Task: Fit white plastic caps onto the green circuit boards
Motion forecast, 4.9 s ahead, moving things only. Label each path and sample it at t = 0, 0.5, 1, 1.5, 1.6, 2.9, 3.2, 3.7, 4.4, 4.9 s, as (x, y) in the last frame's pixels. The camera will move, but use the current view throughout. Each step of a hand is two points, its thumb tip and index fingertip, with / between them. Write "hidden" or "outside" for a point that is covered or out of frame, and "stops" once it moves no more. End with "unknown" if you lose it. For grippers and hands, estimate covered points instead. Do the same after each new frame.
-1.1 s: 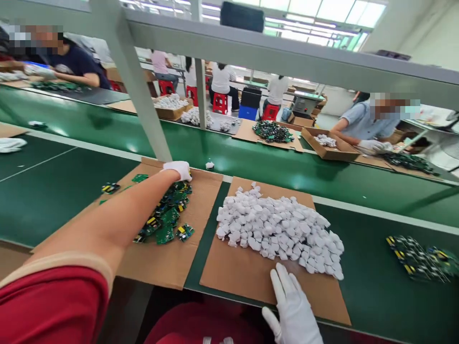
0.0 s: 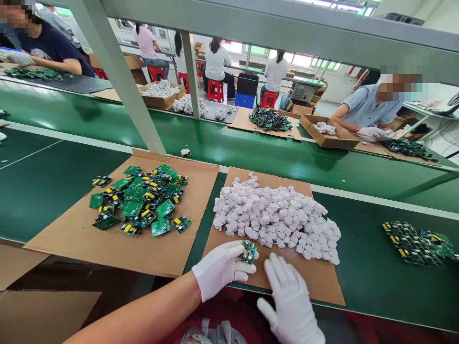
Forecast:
green circuit board: (248, 251) (250, 251) (253, 257) (250, 252) (249, 255) (257, 257) stops
white plastic cap: hidden (271, 260) (260, 258) (256, 259) hidden hidden hidden hidden hidden hidden
left hand: (248, 246)/(251, 248) (253, 260)/(255, 249) (257, 265)/(257, 245) (259, 259)/(263, 258) (262, 262)/(263, 257) (259, 259)/(268, 256) (263, 263)/(270, 261) (257, 262)/(263, 268) (265, 261)/(264, 265) (266, 270)/(267, 263)
right hand: (264, 294)/(265, 261) (270, 265)/(273, 258) (260, 264)/(261, 259) (256, 268)/(252, 253) (258, 266)/(253, 253) (256, 260)/(257, 240) (264, 259)/(258, 240) (257, 268)/(258, 241) (259, 260)/(254, 245) (256, 259)/(252, 247)

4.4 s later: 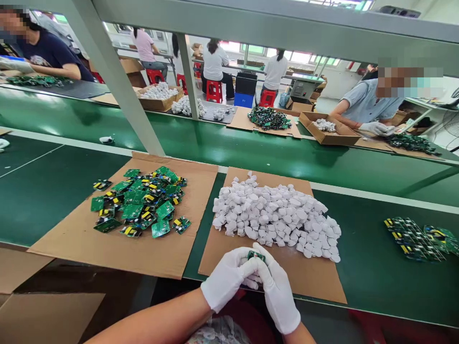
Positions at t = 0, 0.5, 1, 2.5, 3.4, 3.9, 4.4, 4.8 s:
green circuit board: (257, 257) (257, 259) (260, 259) (253, 253) (229, 150) (161, 150) stops
left hand: (264, 261)/(264, 265) (265, 269)/(266, 263) (257, 254)/(264, 265) (263, 260)/(263, 265) (235, 158)/(233, 160) (252, 166)/(253, 154) (251, 263)/(256, 233) (181, 228)/(181, 217)
right hand: (259, 260)/(254, 245) (256, 259)/(252, 247) (255, 264)/(253, 244) (261, 253)/(250, 246) (272, 234)/(268, 222) (275, 235)/(274, 224) (227, 295)/(222, 275) (260, 246)/(254, 234)

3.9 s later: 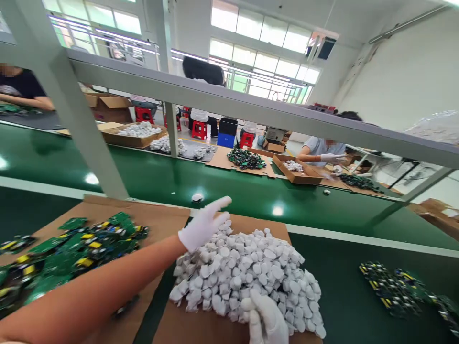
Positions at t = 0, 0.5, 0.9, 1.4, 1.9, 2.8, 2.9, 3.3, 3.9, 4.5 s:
green circuit board: (123, 304) (123, 304) (122, 306) (159, 326) (182, 339) (189, 333) (193, 330) (195, 338) (208, 339) (209, 339)
white plastic cap: hidden hidden hidden hidden (228, 286) outside outside outside (242, 341) outside
left hand: (225, 215)/(227, 201) outside/(226, 309) (122, 311)/(128, 290) outside/(163, 311) outside/(193, 330) (195, 336)/(196, 313) (195, 339)/(197, 313) outside/(199, 315) (204, 341)/(212, 327) outside/(218, 315)
right hand: (250, 307)/(249, 290) outside (230, 331)/(225, 308) (220, 272)/(217, 256) (225, 282)/(222, 275) outside outside outside outside/(241, 335) outside

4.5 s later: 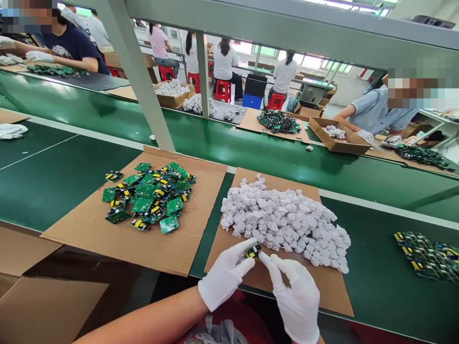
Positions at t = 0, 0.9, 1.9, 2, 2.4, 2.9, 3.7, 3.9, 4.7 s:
green circuit board: (252, 251) (255, 253) (261, 257) (260, 256) (260, 260) (258, 256) (257, 267) (256, 265) (256, 258)
left hand: (257, 262)/(258, 239) (267, 264)/(272, 256) (265, 259)/(268, 263) (265, 258)/(267, 264) (269, 276)/(268, 260) (263, 258)/(267, 262) (259, 264)/(263, 263) (259, 265)/(264, 264) (265, 262)/(268, 264)
right hand: (271, 265)/(272, 261) (265, 260)/(262, 250) (255, 262)/(259, 241) (255, 264)/(258, 241) (260, 260)/(254, 245) (256, 269)/(257, 247) (261, 262)/(258, 240) (259, 262)/(255, 241) (262, 258)/(254, 245)

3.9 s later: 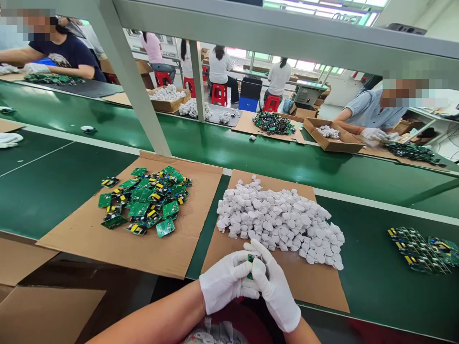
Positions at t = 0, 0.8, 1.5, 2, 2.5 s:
green circuit board: (251, 265) (251, 257) (250, 255) (225, 214) hidden
left hand: (254, 264)/(259, 264) (260, 262)/(264, 263) (261, 268)/(261, 269) (235, 224)/(235, 210) (235, 165)/(230, 164)
right hand: (254, 261)/(251, 241) (257, 258)/(250, 245) (257, 256)/(247, 246) (266, 230)/(264, 216) (263, 218)/(259, 213)

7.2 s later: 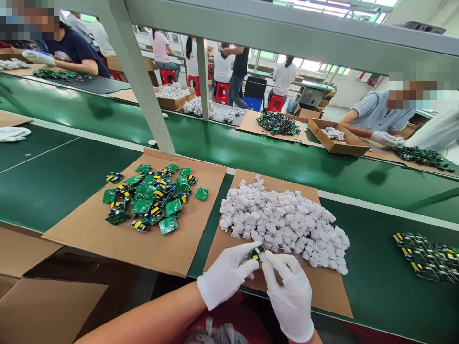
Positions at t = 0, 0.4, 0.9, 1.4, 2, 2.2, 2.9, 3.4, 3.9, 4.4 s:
green circuit board: (255, 253) (255, 250) (253, 252) (256, 257) (255, 271) (253, 273) (254, 264) (250, 255) (259, 258) (260, 259)
left hand: (262, 264)/(268, 245) (265, 259)/(269, 252) (270, 263)/(270, 256) (269, 264)/(272, 261) (255, 266)/(267, 264) (255, 266)/(264, 269) (260, 262)/(267, 261) (266, 263)/(265, 271) (268, 266)/(268, 269) (258, 255)/(267, 262)
right hand: (267, 264)/(263, 251) (266, 266)/(265, 250) (257, 268)/(255, 251) (267, 272)/(273, 239) (263, 264)/(258, 242) (259, 269)/(257, 246) (259, 263)/(259, 240) (265, 268)/(252, 251) (265, 258)/(255, 245) (259, 258)/(255, 242)

